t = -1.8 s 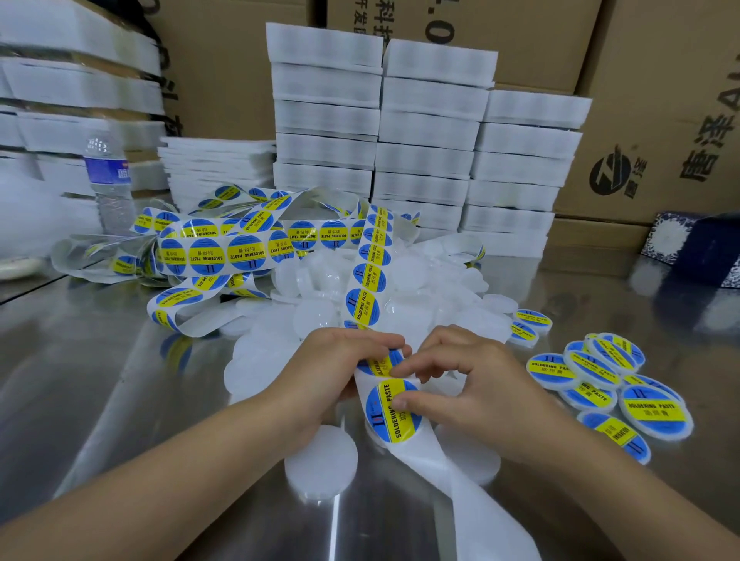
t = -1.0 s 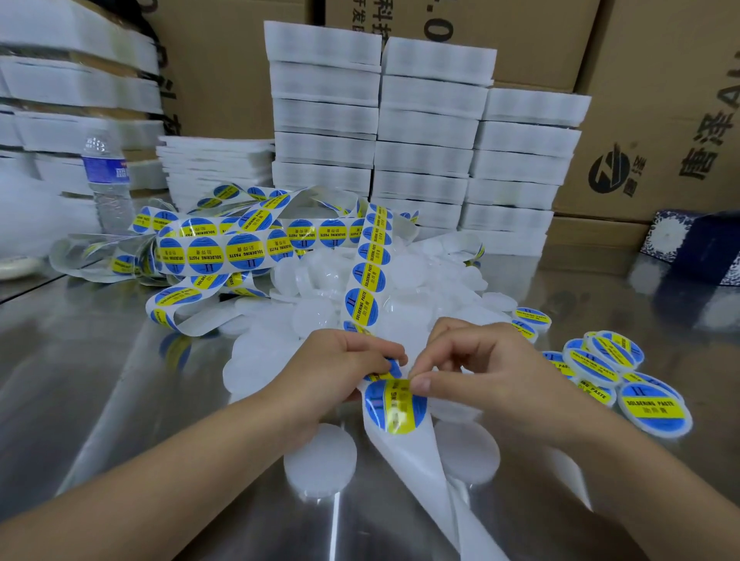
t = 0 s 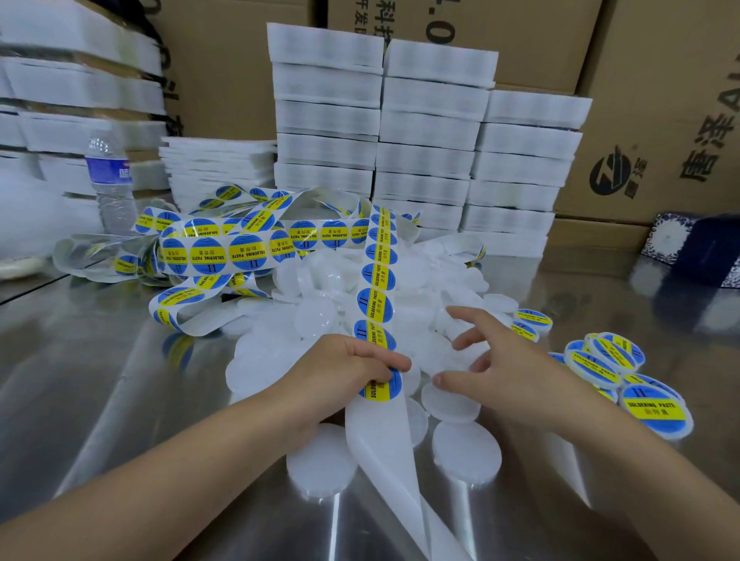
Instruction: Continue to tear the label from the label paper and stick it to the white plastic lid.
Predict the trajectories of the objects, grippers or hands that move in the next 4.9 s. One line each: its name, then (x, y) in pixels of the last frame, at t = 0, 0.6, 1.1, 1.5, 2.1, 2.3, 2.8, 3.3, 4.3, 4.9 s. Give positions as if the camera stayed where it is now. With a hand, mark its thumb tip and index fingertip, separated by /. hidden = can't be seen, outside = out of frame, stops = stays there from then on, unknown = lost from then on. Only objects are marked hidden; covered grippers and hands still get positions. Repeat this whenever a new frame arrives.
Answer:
long strip of label paper: (377, 289) (384, 289) (378, 290) (382, 290) (382, 289) (382, 289) (391, 288) (398, 291) stops
round blue and yellow label: hidden hidden (438, 293) (432, 333) (425, 337) (422, 335) (439, 340) (446, 340) (454, 349) (451, 351)
white plastic lid: (456, 363) (425, 351) (420, 342) (421, 341) (423, 339) (421, 338) (438, 343) (445, 343) (452, 351) (450, 353)
round blue and yellow label: (380, 385) (386, 381) (382, 371) (384, 374) (385, 374) (383, 373) (396, 380) (411, 385) stops
round blue and yellow label: (375, 337) (382, 330) (375, 328) (377, 326) (378, 325) (378, 323) (389, 324) (399, 329) (405, 324) (404, 324)
left hand: (387, 374)/(418, 367) (418, 347)/(421, 368) (399, 348)/(410, 361) (410, 351)/(417, 361) (412, 355)/(418, 365) (410, 353)/(417, 361) (429, 359)/(435, 365) (435, 358)/(447, 375) (408, 329)/(457, 376) (408, 330)/(453, 377)
right hand: (424, 375)/(436, 304) (409, 379)/(421, 283) (466, 299)/(454, 291) (461, 294)/(444, 320) (452, 299)/(432, 315) (458, 302)/(433, 312) (441, 322)/(415, 308) (416, 363)/(411, 340) (434, 326)/(446, 356) (441, 319)/(442, 357)

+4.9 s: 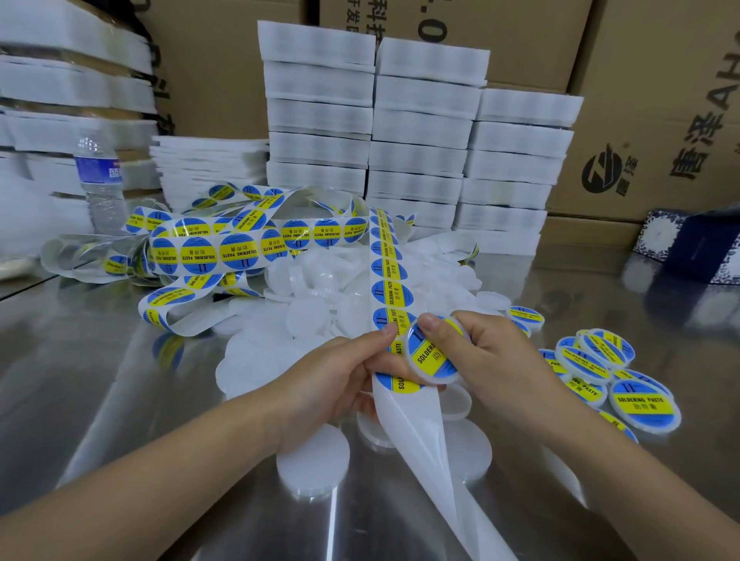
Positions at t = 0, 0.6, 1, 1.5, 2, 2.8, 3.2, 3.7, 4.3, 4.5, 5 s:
long strip of label paper: (391, 291) (383, 291) (376, 291) (385, 290) (389, 289) (382, 293) (370, 293) (374, 294) stops
round blue and yellow label: (437, 348) (427, 360) (451, 331) (507, 343) (572, 358) stops
white plastic lid: (437, 350) (427, 363) (451, 333) (507, 346) (572, 360) stops
round blue and yellow label: (401, 382) (385, 369) (384, 362) (388, 374) (392, 374) (371, 397) (416, 363) (430, 302) (447, 233) (432, 242) (456, 250)
white plastic lid: (454, 401) (454, 401) (454, 401) (454, 401) (454, 401) (454, 401) (454, 401) (438, 396) (427, 348) (422, 353) (416, 351)
round blue and yellow label: (393, 323) (387, 336) (383, 335) (390, 334) (401, 330) (388, 344) (370, 356) (375, 367) (370, 367) (376, 367) (368, 357)
left hand: (397, 328)/(442, 375) (406, 352)/(424, 365) (401, 343)/(422, 360) (396, 397)/(402, 302) (391, 389)/(405, 295) (389, 323)/(416, 306) (356, 347)/(393, 337) (361, 351)/(400, 356) (387, 337)/(399, 346) (391, 340)/(401, 354) (402, 364)/(413, 343)
right hand: (429, 317)/(432, 355) (421, 322)/(410, 336) (412, 344)/(424, 296) (537, 350)/(541, 323) (408, 355)/(403, 341) (383, 370)/(384, 384) (441, 287)/(440, 360) (408, 412)/(412, 302) (406, 365)/(434, 255) (398, 370)/(418, 263) (398, 345)/(437, 256)

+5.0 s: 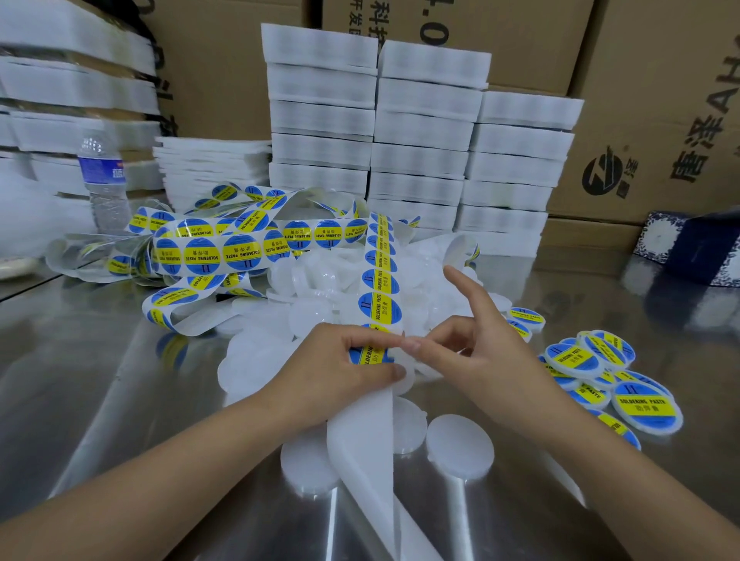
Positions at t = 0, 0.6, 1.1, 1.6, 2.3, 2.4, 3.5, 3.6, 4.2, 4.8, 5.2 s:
round blue and yellow label: (459, 251) (422, 301) (410, 332) (408, 334) (405, 334) (404, 333) (414, 329) (416, 334) (432, 356) (437, 365) (436, 363)
white plastic lid: (419, 350) (404, 336) (407, 335) (406, 335) (405, 336) (404, 336) (414, 331) (416, 336) (432, 358) (437, 367) (436, 366)
round blue and yellow label: (371, 356) (383, 369) (385, 369) (385, 369) (382, 368) (382, 367) (377, 355) (379, 359) (384, 376) (391, 375) (390, 374)
left hand: (405, 364)/(416, 343) (401, 347)/(397, 371) (405, 344)/(408, 366) (405, 345)/(409, 365) (402, 345)/(407, 365) (401, 344)/(407, 365) (390, 336)/(404, 345) (391, 338)/(404, 350) (403, 354)/(418, 372) (394, 342)/(421, 361) (396, 356)/(423, 370)
right hand: (401, 344)/(440, 257) (479, 272)/(440, 309) (452, 281)/(433, 329) (451, 286)/(430, 329) (455, 284)/(424, 330) (458, 283)/(424, 325) (437, 308)/(435, 335) (424, 313)/(420, 321) (389, 372)/(409, 352) (398, 351)/(445, 372) (417, 333)/(453, 368)

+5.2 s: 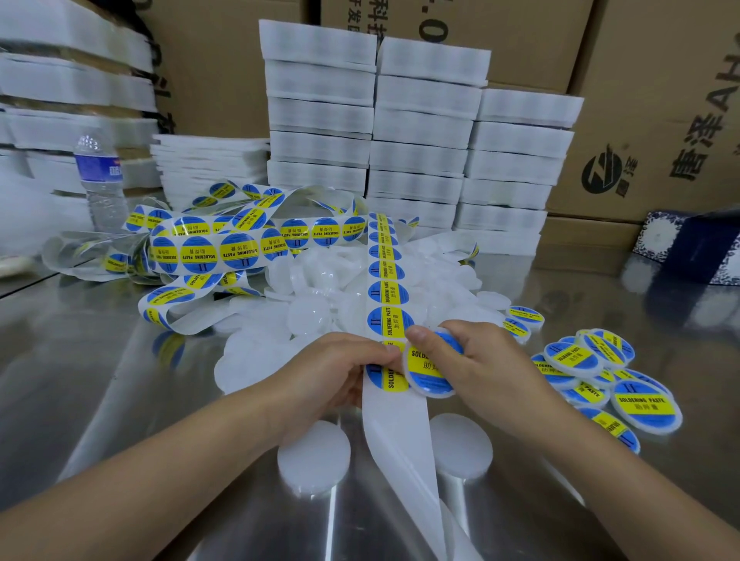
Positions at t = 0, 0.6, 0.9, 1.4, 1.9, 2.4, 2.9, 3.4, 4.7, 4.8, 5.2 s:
long strip of label paper: (388, 294) (387, 293) (377, 291) (372, 291) (383, 289) (381, 289) (379, 291) (381, 291) (384, 301) (383, 303) (387, 312)
round blue and yellow label: (435, 362) (432, 361) (419, 339) (468, 325) (485, 338) (508, 354) (537, 376) stops
white plastic lid: (435, 364) (432, 363) (419, 341) (468, 327) (485, 340) (508, 356) (537, 378) stops
round blue and yellow label: (388, 372) (392, 354) (374, 362) (377, 352) (383, 382) (385, 380) (382, 378) (382, 378) (422, 316) (419, 311) (427, 305)
round blue and yellow label: hidden hidden hidden hidden (387, 338) (385, 345) hidden hidden (376, 397) (371, 402) (382, 468)
labelled white plastic lid: (646, 406) (646, 406) (646, 406) (646, 406) (646, 406) (691, 424) stops
left hand: (394, 355)/(422, 368) (410, 374)/(426, 378) (398, 356)/(411, 356) (378, 356)/(402, 342) (389, 395)/(410, 326) (397, 401)/(409, 343) (405, 383)/(427, 346) (402, 393)/(425, 349) (389, 374)/(419, 361) (383, 381)/(424, 360) (399, 424)/(436, 398)
right hand: (415, 332)/(452, 367) (431, 304)/(457, 357) (401, 346)/(404, 321) (439, 333)/(455, 293) (508, 358)/(525, 327) (491, 325)/(489, 301) (400, 359)/(389, 351) (400, 365)/(393, 362) (438, 426)/(418, 323) (450, 469)/(416, 324) (457, 470)/(426, 315)

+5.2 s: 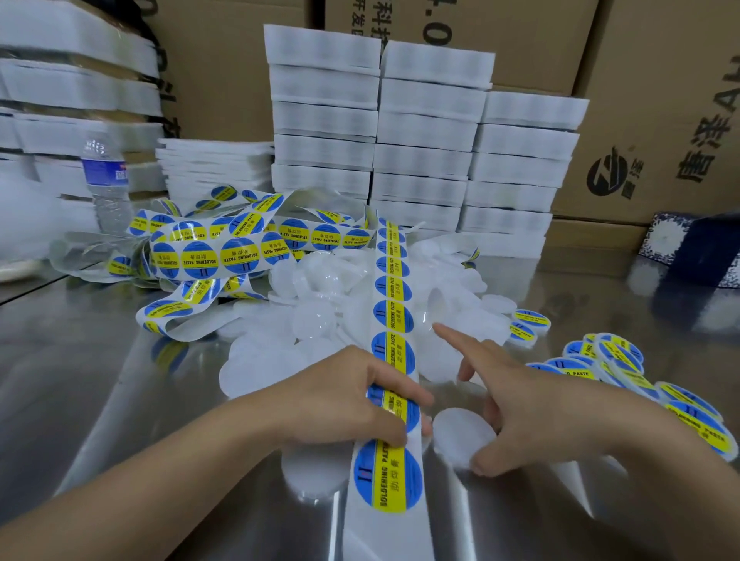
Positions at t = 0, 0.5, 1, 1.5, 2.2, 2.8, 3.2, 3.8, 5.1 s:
long strip of label paper: (393, 317) (388, 305) (386, 302) (384, 297) (382, 295) (384, 296) (383, 296) (382, 297) (397, 303)
round blue and yellow label: (434, 310) (438, 276) (444, 236) (441, 318) (427, 342) (424, 344) (426, 346) (424, 347) (446, 357)
white plastic lid: (464, 438) (471, 389) (433, 362) (426, 348) (426, 344) (424, 346) (426, 349) (424, 349) (446, 359)
round blue and yellow label: (388, 475) (379, 448) (374, 447) (369, 429) (366, 428) (368, 428) (369, 428) (368, 428) (404, 465)
left hand: (405, 431)/(443, 405) (392, 395)/(429, 378) (422, 368)/(422, 377) (407, 352)/(415, 367) (407, 346)/(417, 360) (407, 346)/(417, 361) (407, 347)/(416, 363) (406, 347)/(417, 362) (431, 401)/(444, 389)
right hand: (465, 477)/(433, 320) (449, 412)/(443, 281) (414, 396)/(435, 256) (478, 277)/(462, 316) (466, 296)/(448, 335) (466, 294)/(441, 331) (482, 278)/(451, 326) (504, 269)/(469, 315) (423, 343)/(409, 340)

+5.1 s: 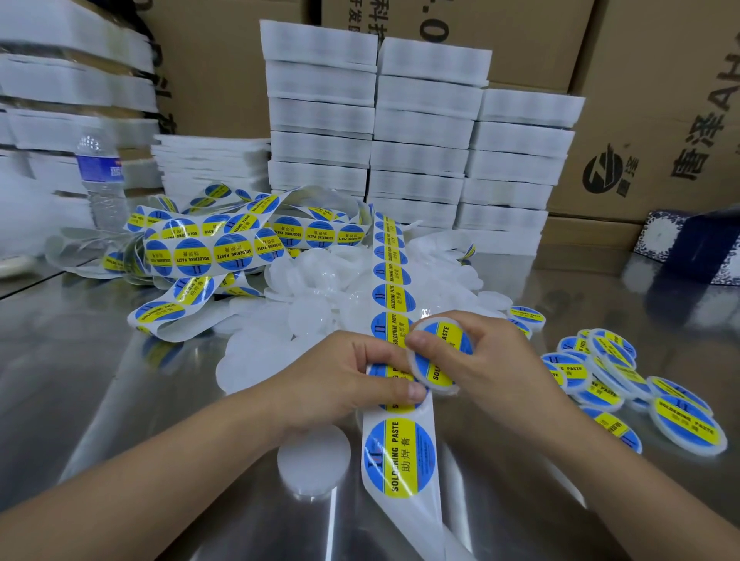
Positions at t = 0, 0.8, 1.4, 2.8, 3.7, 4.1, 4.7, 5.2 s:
long strip of label paper: (393, 298) (387, 296) (399, 297) (316, 281) (328, 283) (331, 284) (340, 278) (366, 280)
round blue and yellow label: (441, 352) (533, 331) hidden hidden hidden hidden hidden hidden
white plastic lid: (441, 354) (533, 333) hidden hidden hidden hidden hidden hidden
round blue and yellow label: (399, 458) (376, 441) (427, 527) (397, 403) (387, 337) (382, 307) (454, 275) (437, 271)
white plastic lid: (407, 420) (407, 420) (407, 420) (407, 420) (407, 420) (392, 415) (425, 337) (409, 341)
left hand: (426, 395)/(439, 383) (395, 374)/(432, 338) (413, 397)/(452, 370) (350, 333)/(370, 316) (331, 333)/(370, 318) (325, 334)/(361, 333) (348, 333)/(388, 317) (406, 346)/(404, 327)
right hand: (418, 337)/(404, 335) (529, 301)/(546, 328) (458, 295)/(462, 288) (400, 389)/(394, 367) (405, 359)/(413, 286) (362, 445)/(365, 321) (403, 345)/(444, 261) (413, 335)/(427, 269)

